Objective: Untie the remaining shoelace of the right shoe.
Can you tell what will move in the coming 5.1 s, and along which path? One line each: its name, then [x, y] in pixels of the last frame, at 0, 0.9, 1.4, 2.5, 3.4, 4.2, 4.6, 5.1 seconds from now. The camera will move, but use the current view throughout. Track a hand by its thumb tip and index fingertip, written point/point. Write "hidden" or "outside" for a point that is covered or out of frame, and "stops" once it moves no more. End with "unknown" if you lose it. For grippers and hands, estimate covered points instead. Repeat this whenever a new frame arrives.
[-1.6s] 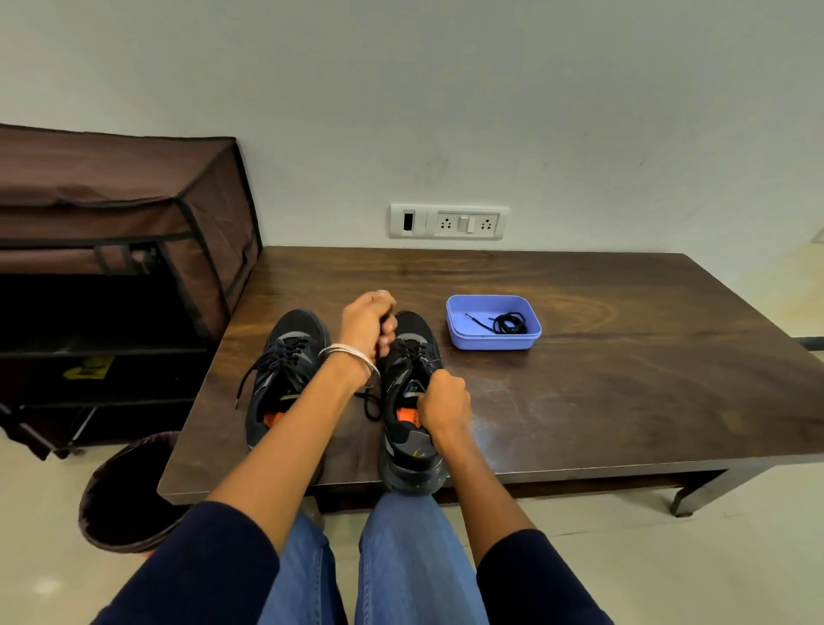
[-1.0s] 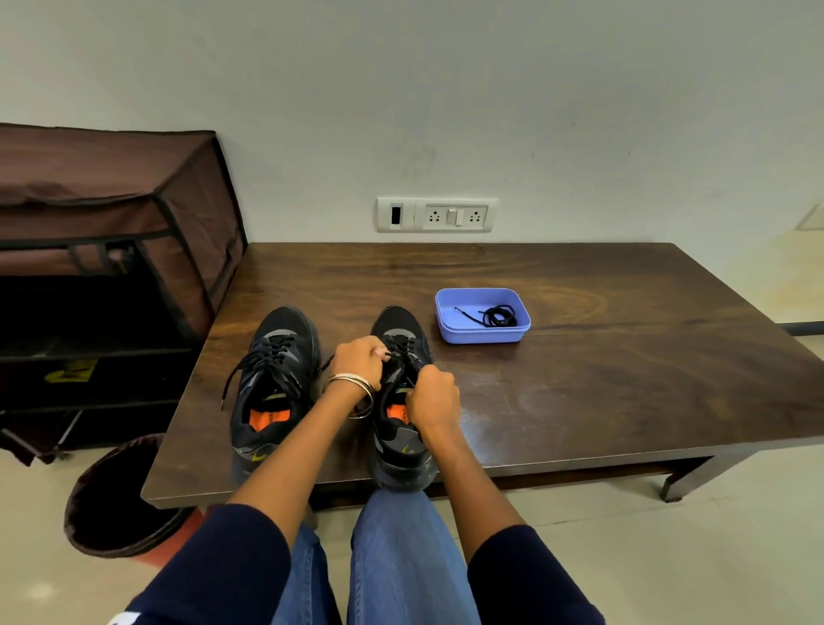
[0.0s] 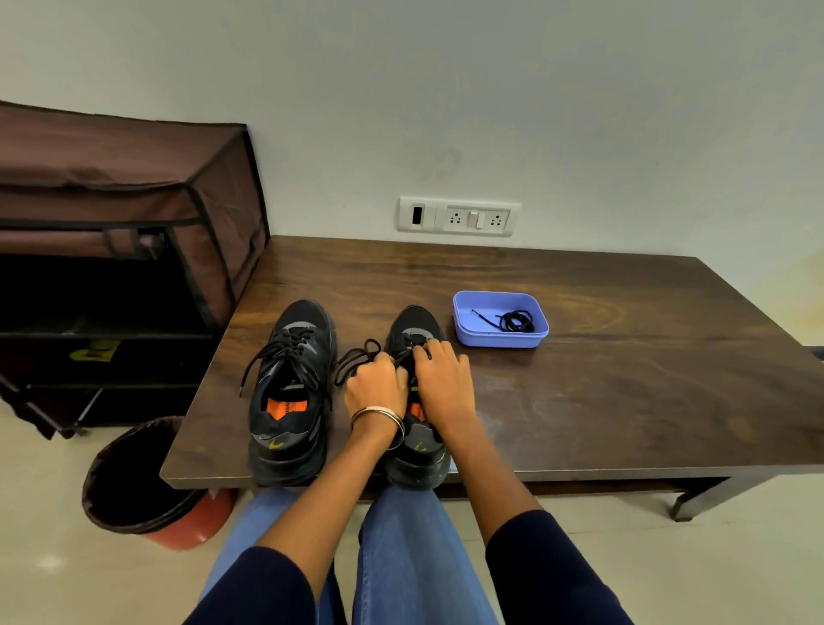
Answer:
black shoelace: [397, 349] [394, 358] [427, 356] [408, 351] [404, 348] [413, 353] [429, 353] [439, 359]
left hand: [400, 365]/[388, 362] [399, 370]/[390, 367] [397, 368]/[391, 362] [399, 369]/[390, 365] [397, 369]/[373, 342] [402, 369]/[393, 353] [422, 343]/[426, 333] [428, 351]/[421, 336]
right hand: [421, 368]/[418, 349] [420, 357]/[413, 347] [481, 363]/[482, 335] [425, 355]/[429, 350] [416, 361]/[416, 358] [421, 372]/[423, 362] [432, 371]/[432, 366] [444, 366]/[441, 364]

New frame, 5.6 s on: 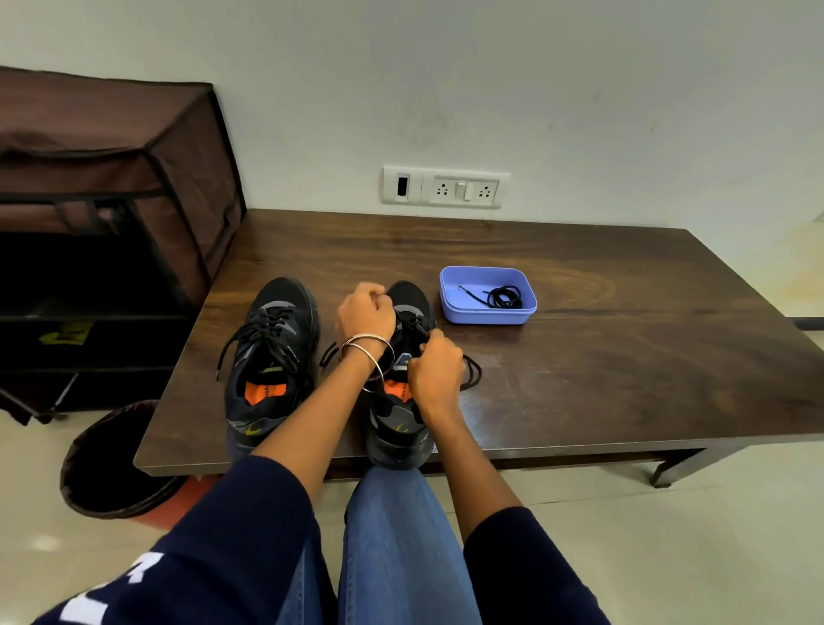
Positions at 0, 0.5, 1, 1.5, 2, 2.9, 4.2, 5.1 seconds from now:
left hand: [383, 296]/[391, 297] [406, 317]/[413, 321] [418, 317]/[407, 317] [393, 281]/[400, 287] [414, 330]/[402, 326] [407, 321]/[406, 315] [396, 357]/[376, 313] [387, 339]/[383, 332]
right hand: [421, 358]/[428, 342] [429, 352]/[428, 344] [427, 354]/[426, 344] [429, 355]/[427, 345] [426, 352]/[426, 343] [429, 349]/[426, 349] [413, 348]/[412, 321] [423, 316]/[421, 322]

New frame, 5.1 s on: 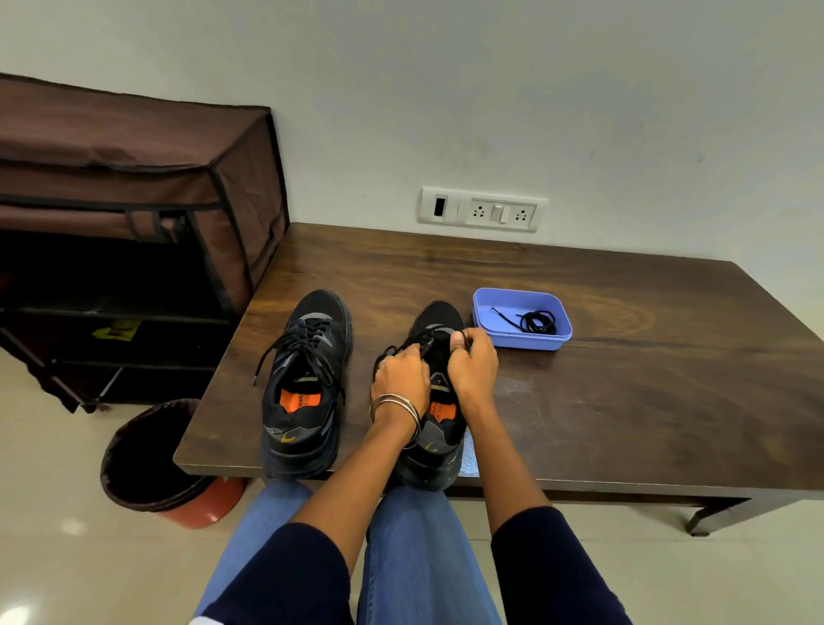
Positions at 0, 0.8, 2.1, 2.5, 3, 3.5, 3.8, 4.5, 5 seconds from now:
black shoelace: [435, 339] [445, 334] [423, 339] [451, 340] [429, 342] [428, 343] [434, 337] [444, 347] [454, 345]
left hand: [420, 358]/[416, 350] [415, 360]/[413, 337] [415, 361]/[409, 338] [417, 364]/[412, 343] [416, 362]/[411, 342] [415, 363]/[410, 347] [419, 363]/[410, 341] [425, 363]/[435, 339] [436, 336]/[435, 329]
right hand: [457, 338]/[454, 343] [485, 337]/[495, 325] [438, 349]/[436, 345] [502, 329]/[503, 324] [459, 342]/[453, 336] [441, 354]/[439, 348] [463, 341]/[455, 341] [445, 367]/[455, 362] [453, 376]/[459, 362]

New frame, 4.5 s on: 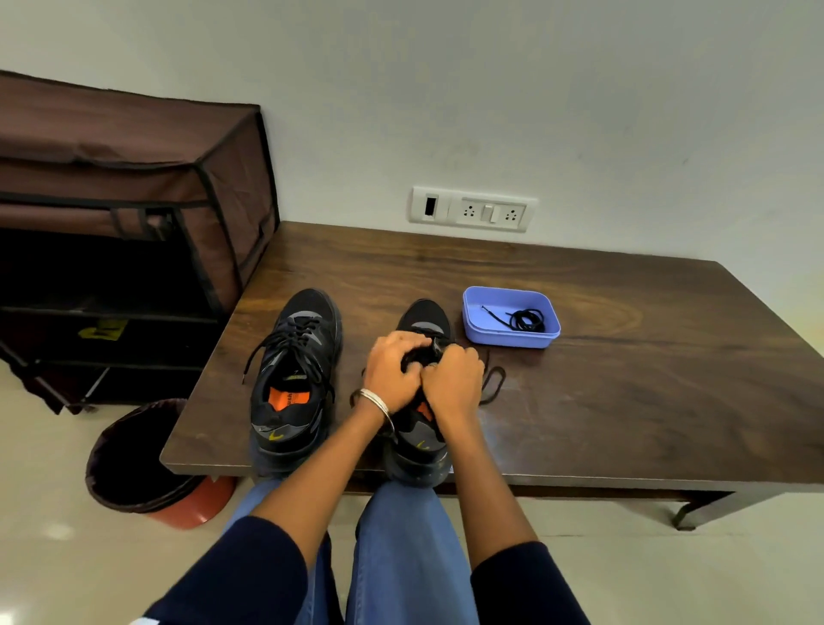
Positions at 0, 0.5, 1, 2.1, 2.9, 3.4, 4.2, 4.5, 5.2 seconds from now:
black shoelace: [433, 345] [444, 343] [429, 338] [439, 340] [445, 339] [426, 338] [429, 333] [386, 331] [427, 326]
left hand: [414, 361]/[424, 337] [426, 334]/[425, 328] [385, 324]/[385, 329] [412, 320]/[408, 329] [430, 334]/[444, 327] [430, 316]/[424, 330] [417, 311]/[419, 320] [390, 255]/[392, 260] [409, 304]/[418, 304]
right hand: [434, 365]/[444, 360] [442, 375]/[449, 361] [436, 377]/[447, 361] [443, 374]/[449, 365] stops

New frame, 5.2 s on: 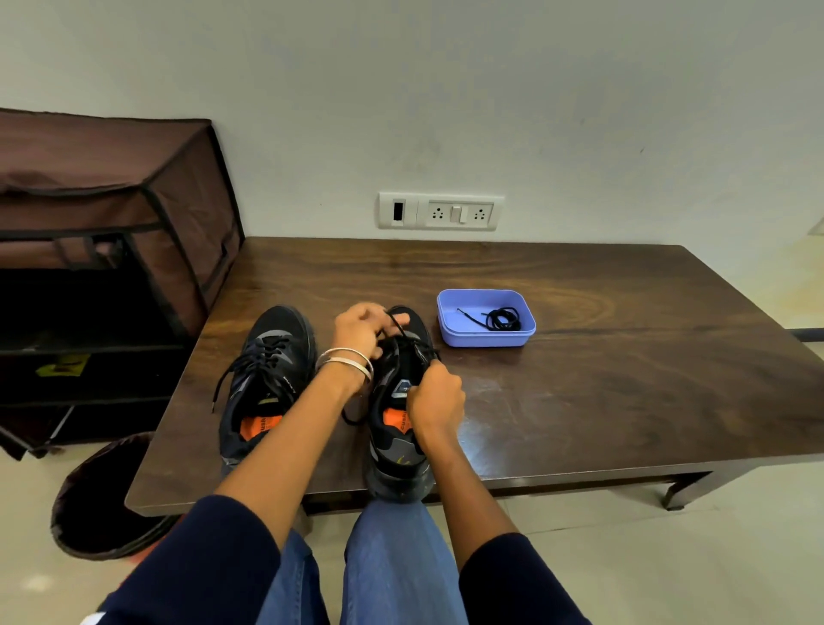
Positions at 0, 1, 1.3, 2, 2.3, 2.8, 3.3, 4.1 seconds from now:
black shoelace: [399, 335] [412, 348] [378, 342] [391, 348] [387, 345] [397, 340] [385, 345] [384, 340]
left hand: [380, 314]/[388, 314] [399, 351]/[403, 359] [367, 338]/[378, 340] [398, 369]/[387, 366] [377, 367]/[369, 366] [377, 366]/[369, 373] [373, 371]/[368, 374] [380, 373]/[369, 371]
right hand: [425, 385]/[428, 377] [427, 384]/[427, 377] [426, 384]/[430, 377] [414, 372]/[411, 345] [400, 366]/[403, 340] [437, 342]/[426, 341] [404, 349]/[401, 350] [413, 343]/[407, 333]

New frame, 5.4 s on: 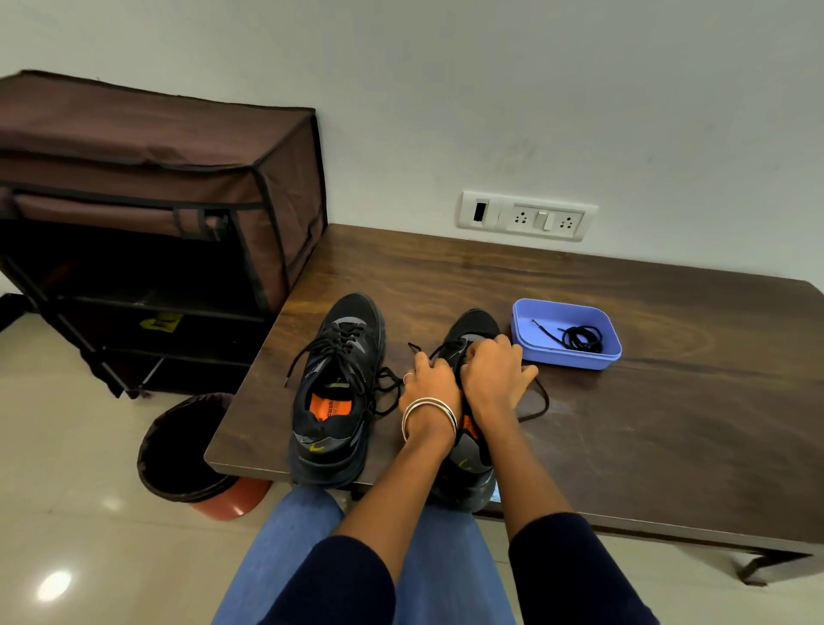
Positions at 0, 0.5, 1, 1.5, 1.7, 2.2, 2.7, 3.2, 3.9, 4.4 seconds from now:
black shoelace: [458, 347] [511, 334] [464, 349] [517, 373] [513, 390] [467, 348] [480, 324] [525, 182] [468, 249] [441, 295]
left hand: [440, 377]/[438, 372] [449, 376]/[440, 373] [443, 375]/[440, 373] [450, 375]/[444, 374] [450, 373]/[444, 372] [446, 377]/[443, 345] [442, 380]/[447, 346] [443, 380]/[443, 344] [489, 302]/[500, 314] [455, 283]/[473, 301]
right hand: [474, 356]/[470, 358] [560, 319]/[557, 320] [477, 353]/[477, 350] [554, 353]/[544, 360] [540, 344]/[555, 330] [470, 359]/[476, 353] [483, 295]/[483, 295] [573, 14]/outside [534, 206]/[557, 185] [481, 381]/[500, 365]

